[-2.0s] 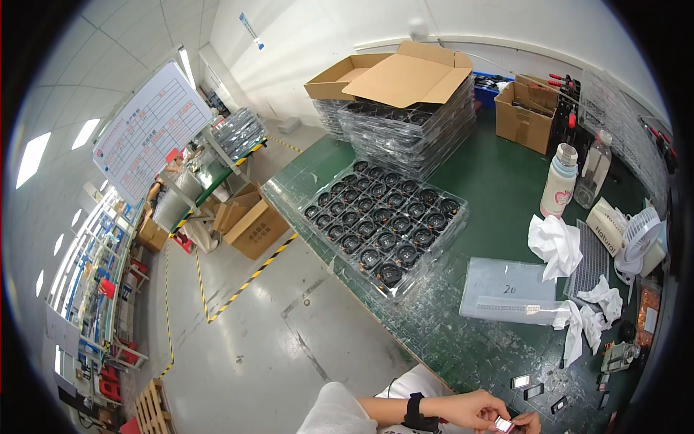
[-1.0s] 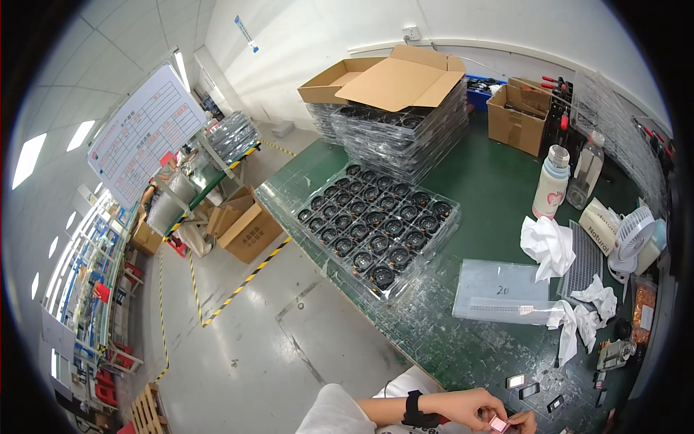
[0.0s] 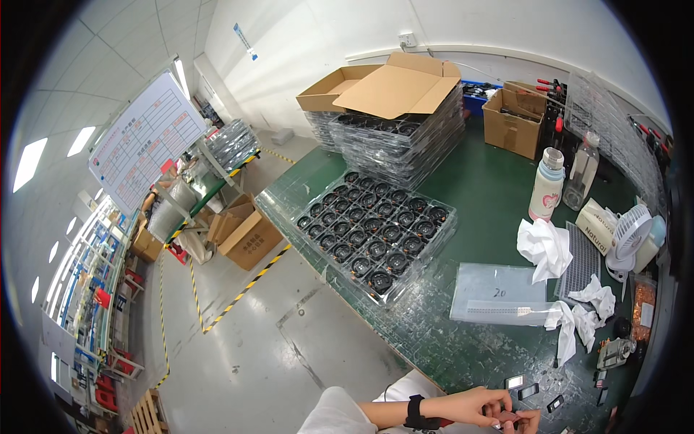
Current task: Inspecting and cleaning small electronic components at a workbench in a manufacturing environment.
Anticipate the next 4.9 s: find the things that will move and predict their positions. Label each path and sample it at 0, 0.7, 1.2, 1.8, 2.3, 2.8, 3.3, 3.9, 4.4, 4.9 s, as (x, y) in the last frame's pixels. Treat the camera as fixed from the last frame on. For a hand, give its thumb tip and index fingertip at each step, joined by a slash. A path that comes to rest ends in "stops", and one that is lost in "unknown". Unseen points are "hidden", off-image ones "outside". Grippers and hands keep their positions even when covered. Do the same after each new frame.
small pink rectangular casing: (507, 417) (488, 408) (484, 415) (476, 416) (475, 418) (476, 419) (479, 413) stops
left hand: (496, 420)/(504, 410) (479, 422)/(475, 415) (478, 415)/(472, 412) (468, 415)/(463, 411) (467, 420)/(463, 417) (467, 422)/(464, 418) (470, 416)/(467, 413) (473, 415)/(474, 413) stops
right hand: (508, 423)/(517, 413) (492, 418)/(494, 409) (495, 415)/(496, 410) (490, 418)/(491, 416) stops

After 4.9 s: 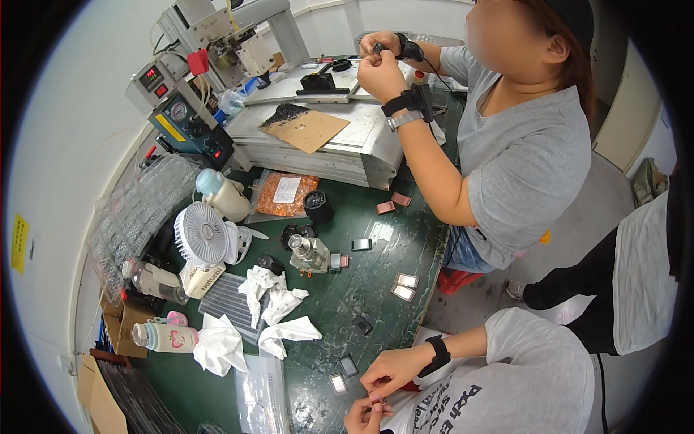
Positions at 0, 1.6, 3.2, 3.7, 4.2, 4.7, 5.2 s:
small pink rectangular casing: (376, 403) (383, 389) (376, 370) (378, 370) stops
clear plastic bag marked 20: (259, 396) (257, 399) hidden hidden outside outside outside
left hand: (378, 404)/(378, 401) (259, 413)/(235, 409) outside outside outside outside outside
right hand: (374, 398)/(384, 388) (385, 386)/(386, 378) (378, 367)/(380, 364) stops

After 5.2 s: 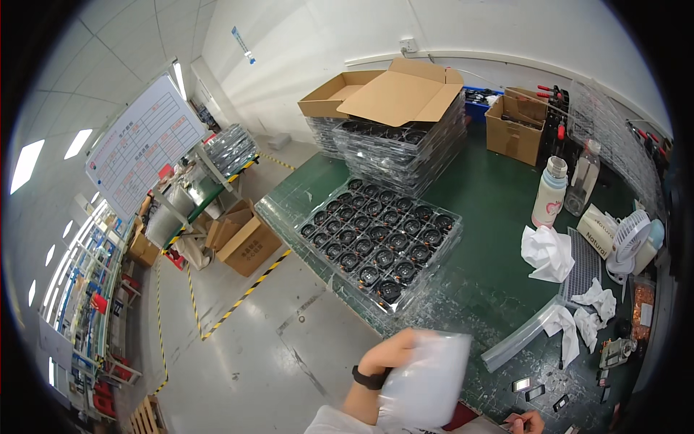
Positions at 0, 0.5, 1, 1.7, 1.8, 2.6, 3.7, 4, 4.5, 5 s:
clear plastic bag marked 20: (426, 380) (480, 356) (492, 355) (492, 359) (492, 360) (491, 358) (492, 342) (491, 341) (490, 335) (491, 333)
left hand: (435, 350)/(435, 352) (455, 340)/(449, 342) (465, 344)/(461, 340) (467, 348)/(465, 343) (467, 348)/(465, 342) (465, 348)/(465, 342) (458, 333)/(460, 336) (458, 333)/(460, 336) (452, 328)/(460, 332) (458, 333)/(459, 331)

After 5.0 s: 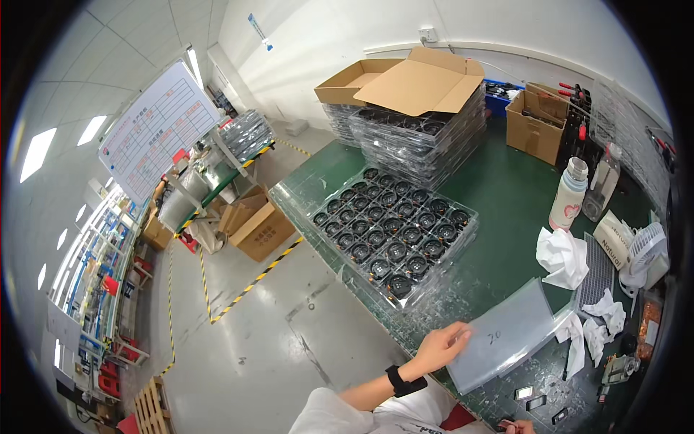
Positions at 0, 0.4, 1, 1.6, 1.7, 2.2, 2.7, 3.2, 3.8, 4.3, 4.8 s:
clear plastic bag marked 20: (500, 336) (499, 338) (500, 341) (500, 340) (500, 340) (501, 340) (500, 340) (500, 339) (476, 312) (416, 302) (318, 292)
left hand: (467, 333)/(469, 331) (470, 334)/(470, 331) (469, 336)/(470, 333) (470, 336)/(470, 333) (470, 336)/(470, 332) (471, 336)/(471, 331) (469, 336)/(470, 332) (469, 335)/(470, 331) (445, 327)/(456, 324) (434, 340)/(445, 341) (429, 327)/(448, 322)
right hand: (509, 427)/(513, 423) (509, 427)/(513, 424) (509, 427)/(513, 424) (511, 426)/(515, 422) (511, 426)/(515, 422) (510, 427)/(514, 424) (512, 428)/(516, 432) stops

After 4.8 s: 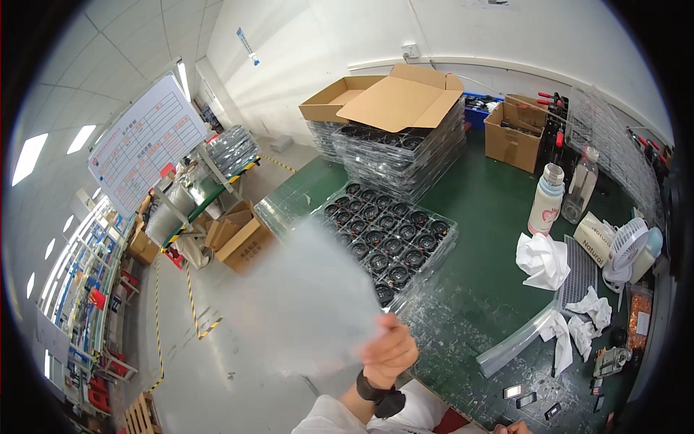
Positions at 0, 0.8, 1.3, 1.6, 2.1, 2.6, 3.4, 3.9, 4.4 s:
clear plastic bag marked 20: (307, 298) (464, 378) (490, 339) (474, 329) (507, 334) (508, 324) (553, 312) stops
long narrow clear plastic sleeve: (517, 342) (517, 342) (517, 342) (517, 342) (517, 342) (517, 342) (538, 314) (506, 303) (477, 281)
left hand: (413, 330)/(431, 325) (424, 356)/(427, 361) (437, 331)/(442, 330) (422, 332)/(424, 323) (450, 327)/(455, 324) (446, 316)/(449, 312) (500, 342)/(521, 332) (479, 355)/(501, 338) (553, 349)/(582, 312)
right hand: (502, 428)/outside (501, 424)/(501, 431) outside unknown

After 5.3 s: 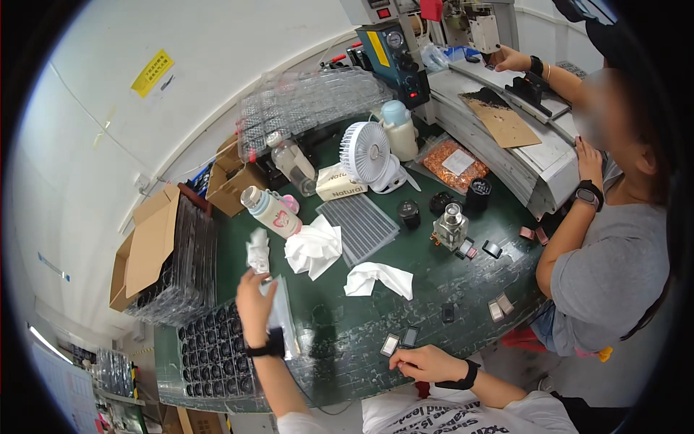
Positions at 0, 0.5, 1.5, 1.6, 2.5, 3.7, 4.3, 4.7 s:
small pink rectangular casing: hidden hidden hidden hidden (382, 287) hidden (390, 288) (367, 304)
left hand: (269, 284)/(261, 273) (372, 314)/(378, 311) (371, 315)/(379, 315) (373, 315)/(381, 314) (377, 283)/(383, 291) (377, 282)/(384, 289) (379, 288)/(387, 290) (355, 301)/(365, 305)
right hand: (402, 367)/(395, 364) (365, 324)/(358, 320) (364, 306)/(365, 305) (367, 307)/(367, 305) (372, 289)/(371, 286) (384, 286)/(379, 279) (393, 287)/(394, 276) (372, 306)/(374, 294)

